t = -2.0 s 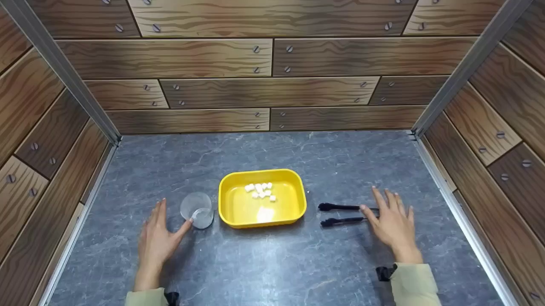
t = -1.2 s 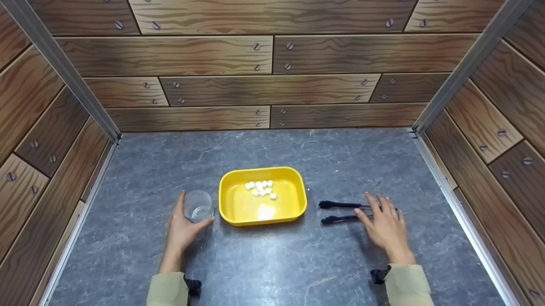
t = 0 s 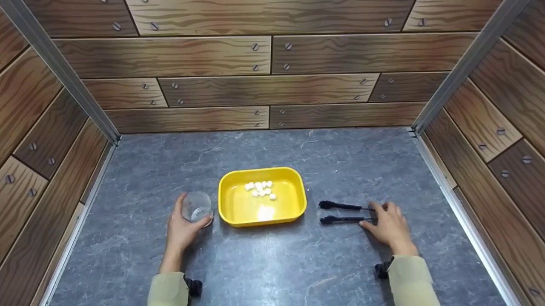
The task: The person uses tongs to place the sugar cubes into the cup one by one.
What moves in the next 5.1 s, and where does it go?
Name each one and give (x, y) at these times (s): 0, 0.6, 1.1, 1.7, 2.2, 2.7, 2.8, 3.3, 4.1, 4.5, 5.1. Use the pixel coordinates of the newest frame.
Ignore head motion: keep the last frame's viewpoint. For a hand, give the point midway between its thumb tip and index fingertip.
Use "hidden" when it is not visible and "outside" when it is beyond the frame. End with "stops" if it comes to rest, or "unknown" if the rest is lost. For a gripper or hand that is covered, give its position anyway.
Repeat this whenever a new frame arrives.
black tongs: (354, 213) (352, 217) (351, 218) (352, 218) (354, 214) (354, 200) (354, 196) (343, 183) (318, 179) (309, 184) (303, 192)
right hand: (370, 213) (374, 222) (369, 223) (370, 224) (372, 224) (373, 210) (373, 207) (363, 195) (338, 191) (329, 193) (322, 198)

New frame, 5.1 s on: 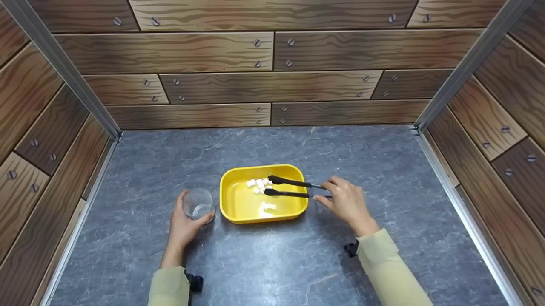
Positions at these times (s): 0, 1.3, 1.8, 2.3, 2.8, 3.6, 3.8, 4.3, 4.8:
black tongs: (304, 190) (301, 197) (300, 197) (299, 195) (287, 190) (248, 191) (240, 193) (241, 190) (260, 184)
right hand: (323, 196) (320, 201) (319, 202) (317, 202) (306, 198) (272, 199) (264, 201) (266, 198) (281, 190)

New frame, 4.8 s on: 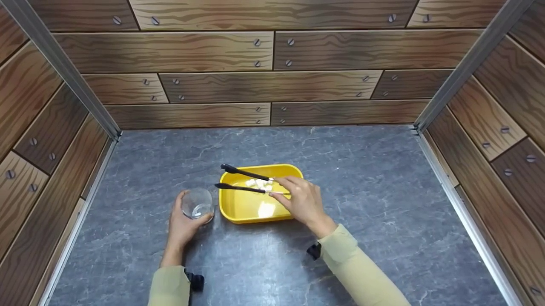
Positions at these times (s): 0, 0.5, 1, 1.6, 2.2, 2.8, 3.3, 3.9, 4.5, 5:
black tongs: (260, 184) (276, 185) (287, 186) (295, 188) (289, 194) (283, 194) stops
right hand: (280, 190) (294, 191) (305, 192) (311, 193) (306, 198) (299, 198) stops

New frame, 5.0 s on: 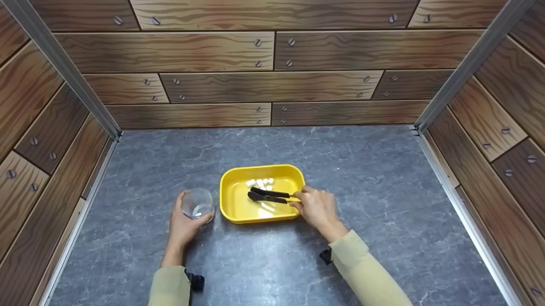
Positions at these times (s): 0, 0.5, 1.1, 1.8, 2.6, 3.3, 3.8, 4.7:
black tongs: (283, 197) (282, 196) (281, 195) (262, 190) (241, 195) (276, 185) (284, 190) (287, 193)
right hand: (299, 202) (298, 202) (298, 202) (282, 198) (262, 202) (294, 193) (301, 197) (304, 198)

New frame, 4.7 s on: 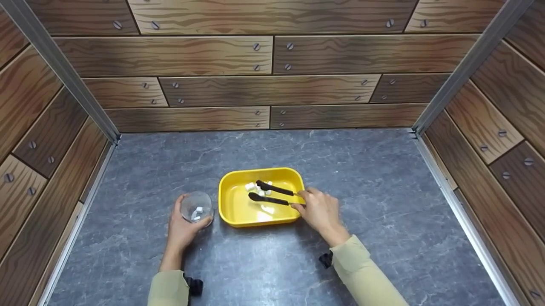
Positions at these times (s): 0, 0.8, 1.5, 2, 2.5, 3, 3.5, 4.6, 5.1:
black tongs: (285, 196) (286, 198) (287, 199) (287, 200) (285, 200) (285, 201) (284, 201) (275, 193) (259, 195)
right hand: (303, 201) (302, 203) (303, 204) (303, 205) (302, 205) (301, 206) (300, 206) (294, 200) (279, 203)

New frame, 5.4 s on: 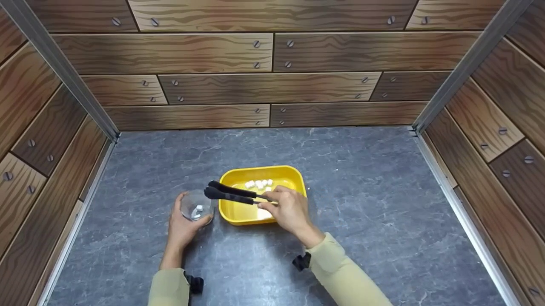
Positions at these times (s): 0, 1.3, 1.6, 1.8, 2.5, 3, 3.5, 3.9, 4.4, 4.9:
black tongs: (248, 196) (265, 187) (277, 187) (283, 187) (296, 193) (297, 198) stops
right hand: (268, 204) (284, 195) (295, 195) (300, 194) (312, 200) stops

